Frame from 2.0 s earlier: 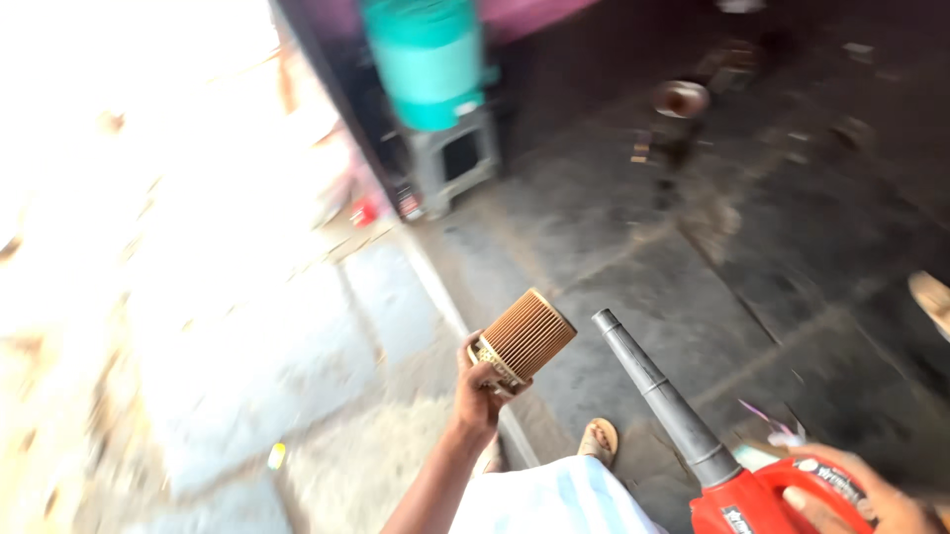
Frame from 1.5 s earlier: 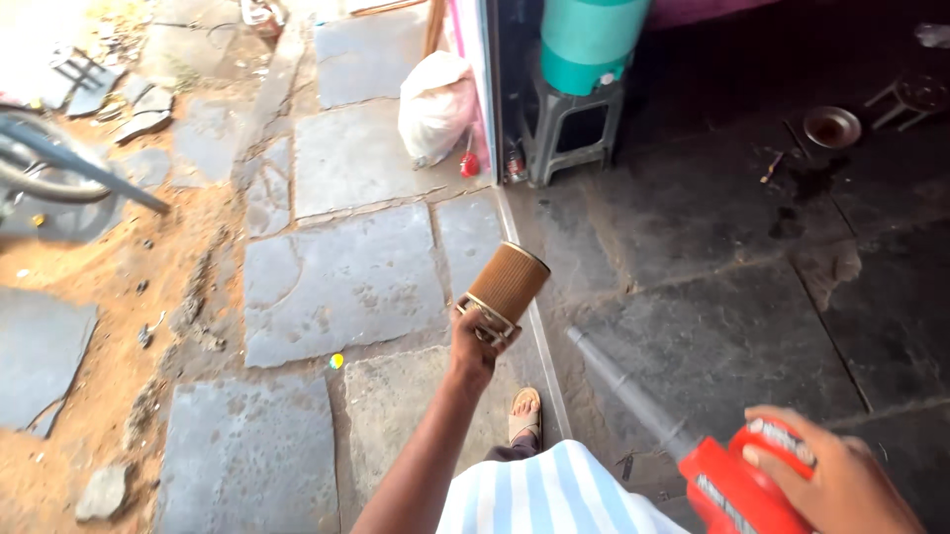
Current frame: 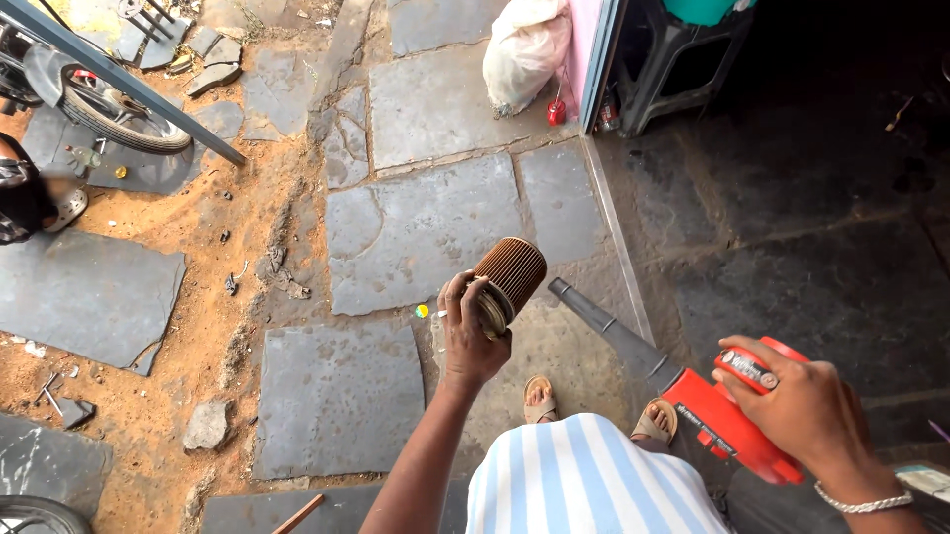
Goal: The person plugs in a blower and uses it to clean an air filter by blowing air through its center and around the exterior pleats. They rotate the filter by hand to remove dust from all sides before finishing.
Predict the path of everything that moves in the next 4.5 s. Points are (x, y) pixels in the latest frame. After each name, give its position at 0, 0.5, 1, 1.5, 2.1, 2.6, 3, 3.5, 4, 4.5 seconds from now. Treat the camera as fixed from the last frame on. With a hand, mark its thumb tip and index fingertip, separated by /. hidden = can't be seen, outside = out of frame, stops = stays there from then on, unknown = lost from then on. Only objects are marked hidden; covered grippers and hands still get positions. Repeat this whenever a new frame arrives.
brown pleated cylindrical air filter: (506, 277) (491, 292) (489, 307) (482, 302) (454, 303) (474, 316) stops
red electric blower with black nozzle: (701, 403) (700, 401) (698, 400) (689, 419) (677, 414) stops
left hand: (497, 327)/(484, 278) (477, 346)/(491, 304) (472, 361)/(505, 330) (463, 366)/(504, 334) (467, 358)/(471, 315) (488, 367)/(463, 321) (487, 350)/(430, 335) (460, 349)/(464, 338) (456, 354)/(496, 337) (452, 351)/(503, 338)
right hand: (715, 375)/(725, 345) (718, 376)/(725, 342) (709, 381)/(713, 344) (700, 396)/(705, 359) (691, 390)/(695, 356) (692, 397)/(692, 360) (693, 404)/(692, 366) (694, 400)/(693, 363) (691, 402)/(698, 367) (691, 399)/(701, 368)

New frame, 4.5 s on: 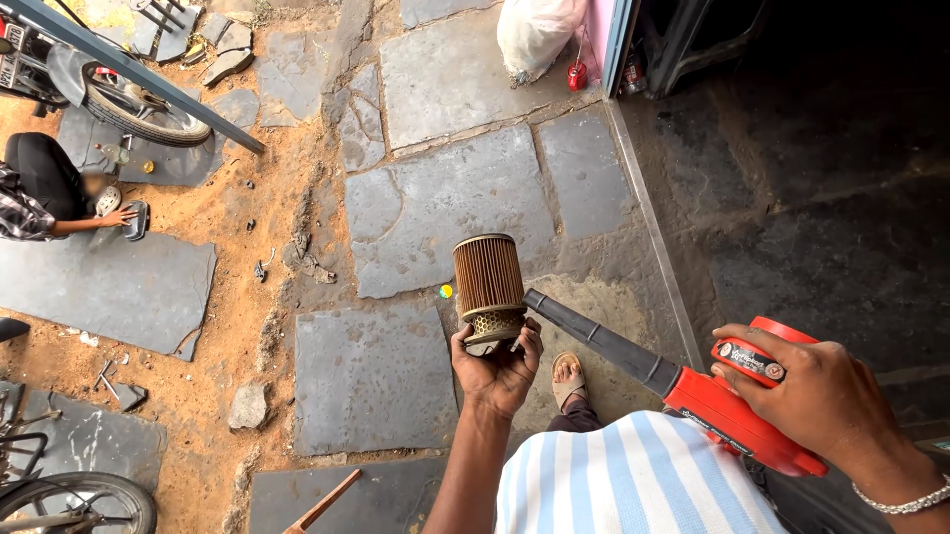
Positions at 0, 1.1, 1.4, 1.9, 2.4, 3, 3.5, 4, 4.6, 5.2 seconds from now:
brown pleated cylindrical air filter: (488, 283) (505, 269) (505, 269) (483, 264) (478, 268) (491, 259) (449, 289) (444, 320) (467, 327) (485, 326)
red electric blower with black nozzle: (699, 396) (720, 390) (722, 387) (734, 388) (728, 389) (718, 390) (758, 383) (736, 383) (728, 378) (729, 392)
left hand: (469, 325)/(521, 311) (491, 316)/(541, 299) (490, 317)/(537, 298) (467, 313)/(509, 295) (486, 322)/(469, 308) (507, 314)/(456, 291) (427, 337)/(416, 274) (414, 347)/(407, 274) (421, 348)/(427, 270) (427, 334)/(458, 261)
right hand: (717, 373)/(728, 341) (746, 369)/(754, 331) (741, 369)/(754, 333) (746, 369)/(759, 334) (751, 372)/(761, 337) (735, 377)/(737, 334) (778, 358)/(787, 321) (759, 368)/(753, 321) (747, 361)/(741, 317) (744, 386)/(737, 340)

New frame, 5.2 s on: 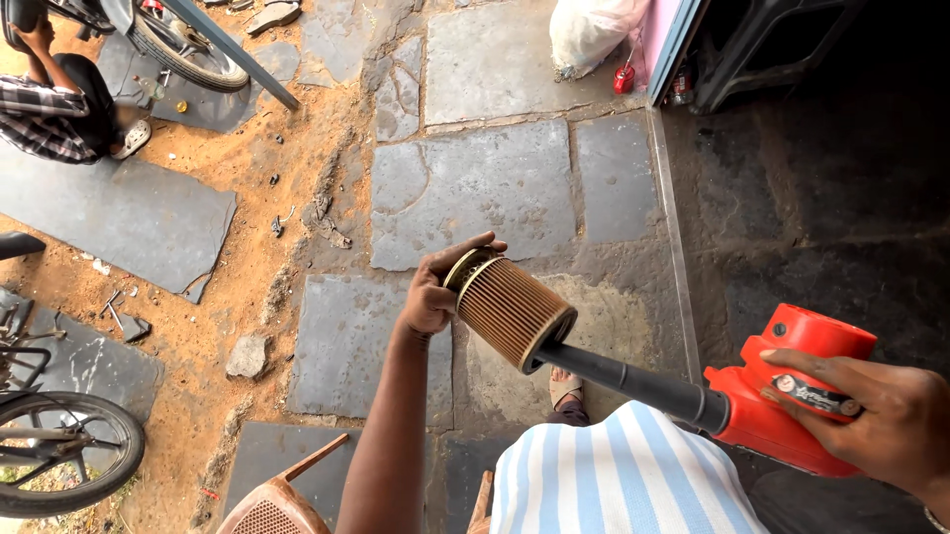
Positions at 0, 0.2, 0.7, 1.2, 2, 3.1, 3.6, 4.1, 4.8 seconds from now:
brown pleated cylindrical air filter: (511, 310) (519, 303) (515, 289) (517, 286) (525, 293) (522, 238) (529, 236) (519, 243) (538, 276)
red electric blower with black nozzle: (750, 411) (756, 404) (764, 397) (757, 389) (752, 399) (778, 384) (705, 338) (666, 313) (763, 391)
left hand: (452, 310)/(492, 241) (467, 314)/(493, 244) (467, 316)/(480, 241) (472, 315)/(472, 243) (469, 308)/(499, 226) (466, 252)/(485, 179) (491, 271)/(484, 227) (509, 295)/(496, 260) (505, 307)/(551, 311)
right hand: (766, 406)/(767, 360) (781, 390)/(787, 341) (791, 383)/(800, 338) (793, 371)/(803, 329) (782, 388)/(785, 341) (807, 366)/(820, 323) unknown

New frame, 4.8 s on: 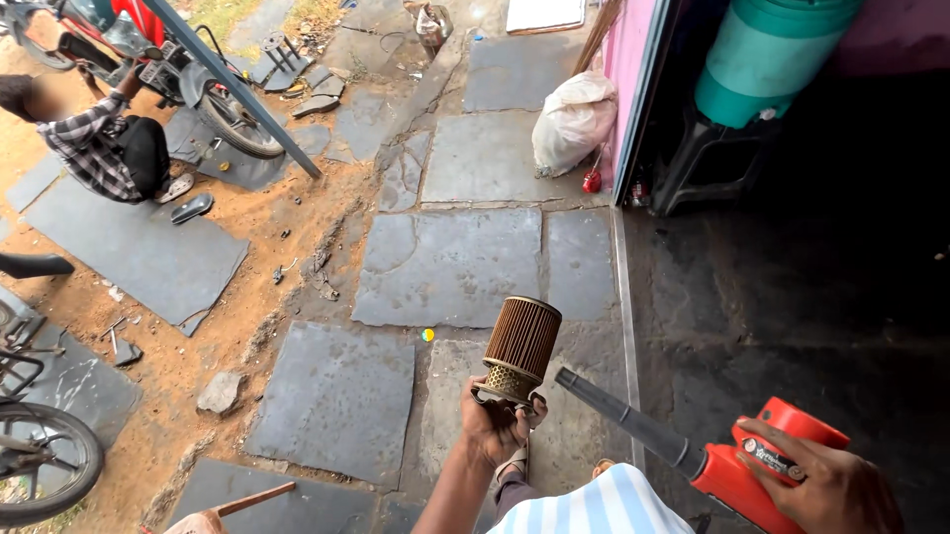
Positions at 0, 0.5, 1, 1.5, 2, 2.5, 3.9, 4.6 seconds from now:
red electric blower with black nozzle: (723, 473) (720, 461) (722, 457) (721, 469) (721, 468) (708, 487) (698, 476) (722, 465)
left hand: (487, 374)/(529, 382) (489, 374)/(531, 384) (501, 374)/(502, 359) (523, 394)/(482, 353) (517, 394)/(490, 353) (513, 392)/(483, 345) (501, 388)/(509, 348) (505, 390)/(529, 364)
right hand: (743, 455)/(751, 418) (740, 453)/(745, 416) (747, 439)/(756, 405) (734, 452)/(739, 416) (731, 445)/(743, 411) (718, 464)/(726, 432) (714, 456)/(714, 415) (740, 449)/(743, 413)

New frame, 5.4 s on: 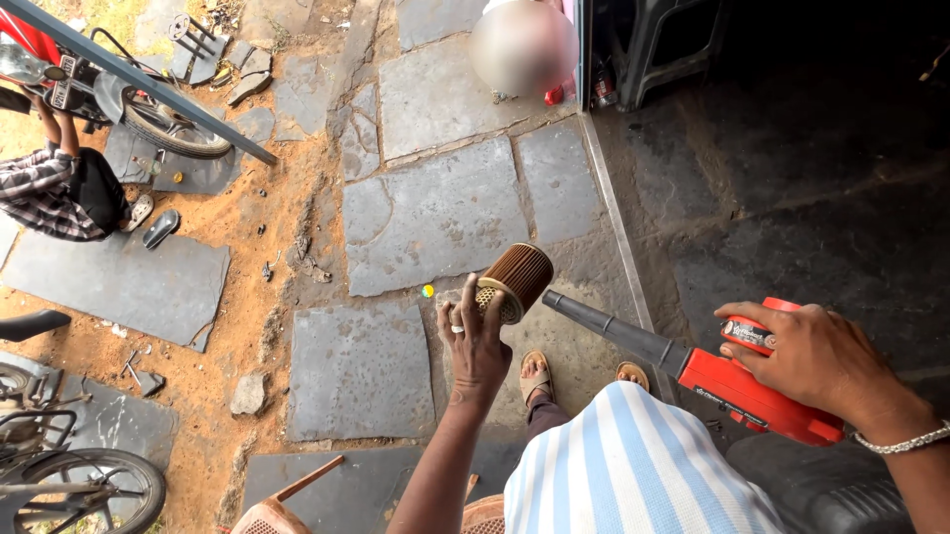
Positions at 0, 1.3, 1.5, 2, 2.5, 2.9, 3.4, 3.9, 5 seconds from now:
brown pleated cylindrical air filter: (514, 282) (493, 264) (486, 265) (486, 271) (502, 263) (477, 234) (484, 253) (514, 267) (521, 286)
red electric blower with black nozzle: (711, 377) (721, 363) (722, 368) (721, 365) (723, 371) (733, 366) (729, 367) stops
left hand: (487, 337)/(496, 286) (478, 320)/(493, 289) (473, 314)/(498, 297) (465, 326)/(497, 306) (478, 321)/(483, 263) (481, 305)/(442, 237) (478, 302)/(486, 269) (500, 312)/(471, 263) (516, 316)/(471, 280)
right hand: (727, 351)/(728, 315) (733, 348)/(742, 313) (731, 348)/(739, 312) (731, 348)/(736, 308) (732, 354)/(734, 312) (747, 351)/(749, 308) (746, 352)/(749, 308) (738, 355)/(743, 313) (740, 358)/(747, 317)

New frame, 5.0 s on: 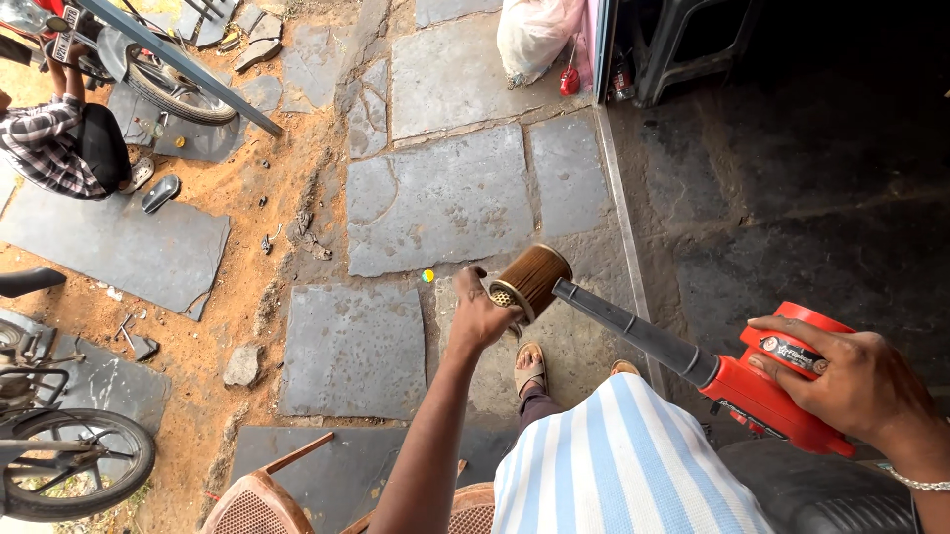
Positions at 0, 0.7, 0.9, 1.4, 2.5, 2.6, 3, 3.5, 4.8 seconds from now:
brown pleated cylindrical air filter: (528, 283) (617, 399) (611, 395) (553, 273) (512, 228) (510, 224) (501, 217) (514, 221) (505, 214)
red electric blower with black nozzle: (735, 383) (751, 386) (747, 372) (729, 370) (707, 378) (713, 362) (703, 341) (706, 347) (709, 354)
left hand: (522, 313)/(478, 274) (561, 401)/(579, 363) (565, 417)/(575, 367) (510, 295)/(545, 296) (462, 241)/(507, 244) (458, 240)/(504, 243) (450, 234)/(498, 235) (462, 232)/(506, 236) (458, 231)/(501, 233)
right hand: (749, 368)/(759, 328) (772, 364)/(785, 323) (771, 360)/(785, 322) (783, 351)/(790, 320) (720, 350)/(734, 316) (731, 343)/(745, 308) (709, 321)/(720, 287) (711, 326)/(724, 290) (715, 332)/(724, 299)

